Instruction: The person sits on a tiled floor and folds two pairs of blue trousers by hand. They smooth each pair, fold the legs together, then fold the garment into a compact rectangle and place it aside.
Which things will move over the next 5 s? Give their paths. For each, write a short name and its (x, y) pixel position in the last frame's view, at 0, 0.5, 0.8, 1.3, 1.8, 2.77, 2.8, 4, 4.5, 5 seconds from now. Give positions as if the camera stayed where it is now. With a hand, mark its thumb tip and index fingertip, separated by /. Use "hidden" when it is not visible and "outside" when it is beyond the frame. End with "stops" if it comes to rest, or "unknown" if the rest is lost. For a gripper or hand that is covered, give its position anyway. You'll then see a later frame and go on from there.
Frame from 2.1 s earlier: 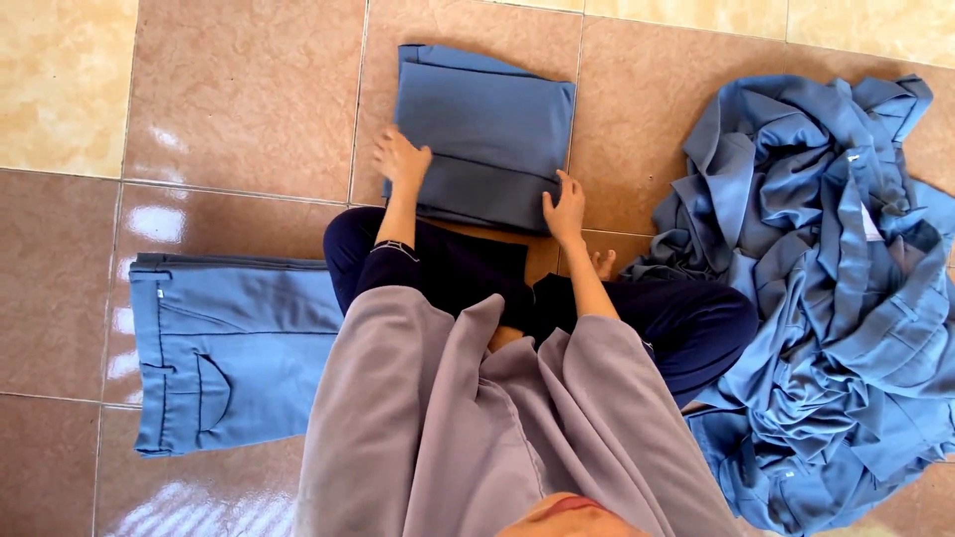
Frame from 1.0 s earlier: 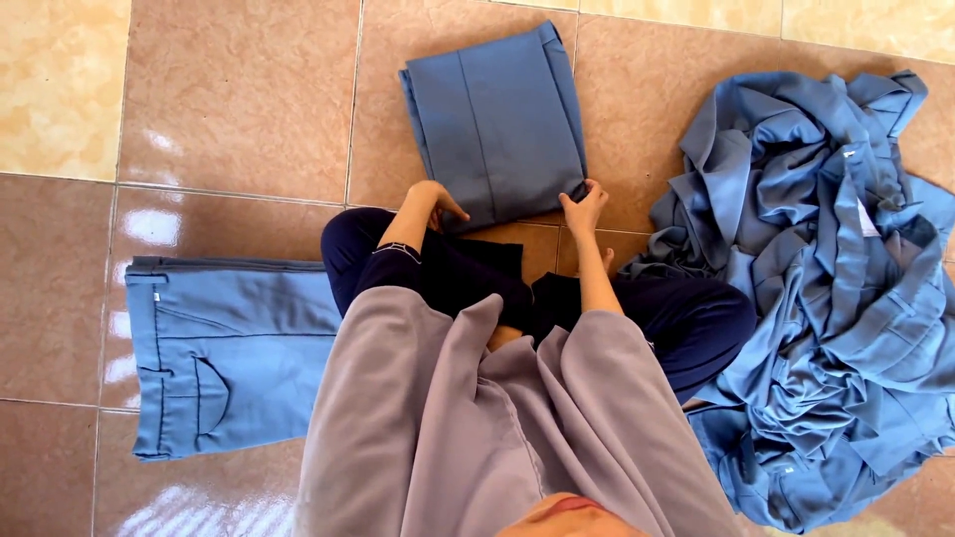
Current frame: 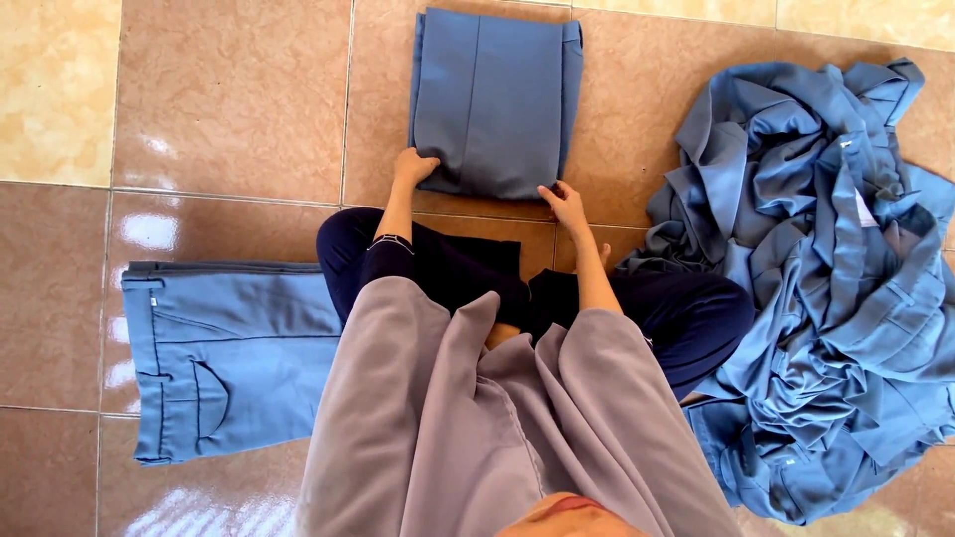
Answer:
folded blue trousers: (494, 104) (495, 103) (495, 107) (491, 118) (489, 125) (491, 129) (491, 130) (512, 138) (578, 112) (534, 135)
left hand: (439, 161)/(417, 152) (439, 159)/(417, 154) (439, 154)/(414, 159) (440, 169)/(422, 158) (442, 168)/(422, 153) (436, 169)/(419, 164) (436, 169)/(419, 164) (517, 157)/(485, 164) (520, 148)/(532, 145) (478, 169)/(457, 170)
right hand: (538, 188)/(545, 185) (565, 170)/(566, 179) (538, 191)/(543, 186) (528, 188)/(549, 178) (530, 194)/(552, 183) (536, 185)/(544, 181) (535, 185)/(544, 181) (553, 176)/(565, 150) (501, 178)/(505, 132) (493, 208)/(494, 196)

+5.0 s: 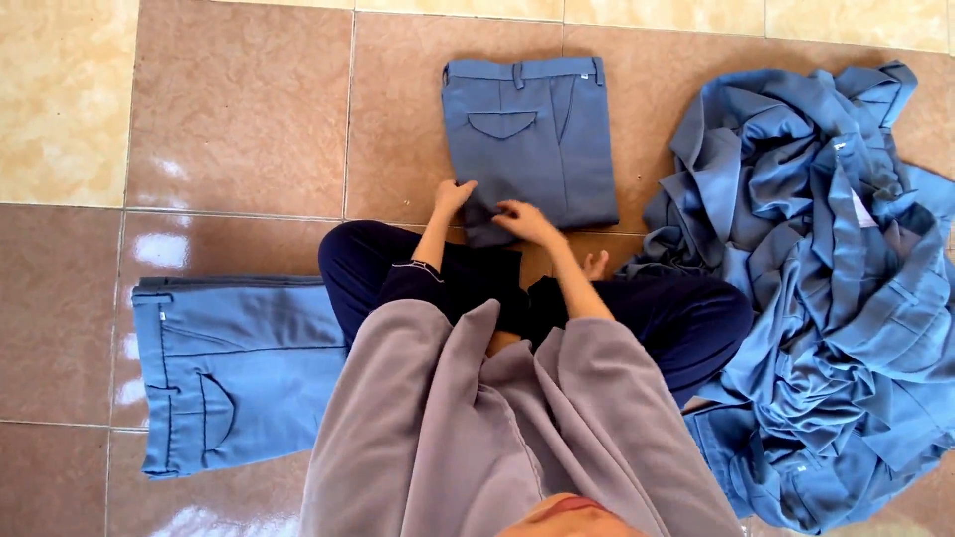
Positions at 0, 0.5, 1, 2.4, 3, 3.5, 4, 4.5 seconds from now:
folded blue trousers: (531, 146) (528, 139) (522, 135) (525, 137) (526, 143) (527, 150) (526, 170) (537, 173)
left hand: (478, 181)/(458, 183) (468, 171)/(451, 161) (455, 180)/(436, 176) (478, 182)/(457, 181) (485, 185)/(456, 185) (457, 196)/(443, 175) (469, 163)/(451, 170) (461, 144)/(447, 154)
right hand: (493, 218)/(494, 207) (577, 203)/(603, 190) (583, 187)/(589, 183) (561, 207)/(590, 192) (572, 204)/(596, 198) (575, 198)/(590, 202) (575, 182)/(590, 197) (611, 164)/(609, 153)

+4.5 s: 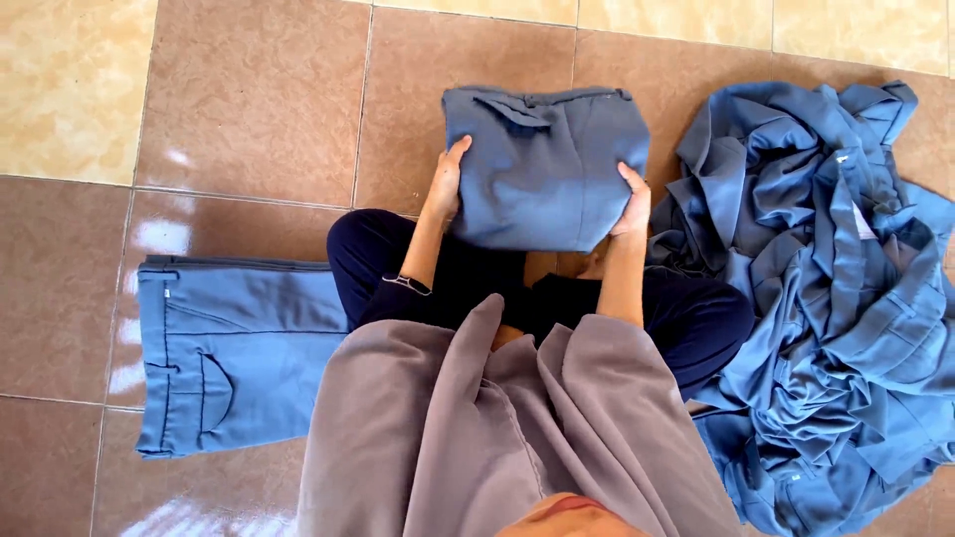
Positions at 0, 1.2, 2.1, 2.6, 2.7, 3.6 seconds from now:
folded blue trousers: (545, 167) (145, 379) (223, 376) (219, 378) (207, 387) (199, 389)
left hand: (474, 134)/(458, 146) (105, 479)/(110, 461) (238, 435)/(244, 437) (221, 444)/(218, 453) (217, 437)/(177, 481) (232, 380)/(192, 388)
right hand: (617, 161)/(616, 152) (185, 281)/(173, 265) (258, 304)/(270, 290) (244, 316)/(220, 297) (239, 318)/(212, 292) (224, 360)/(204, 327)

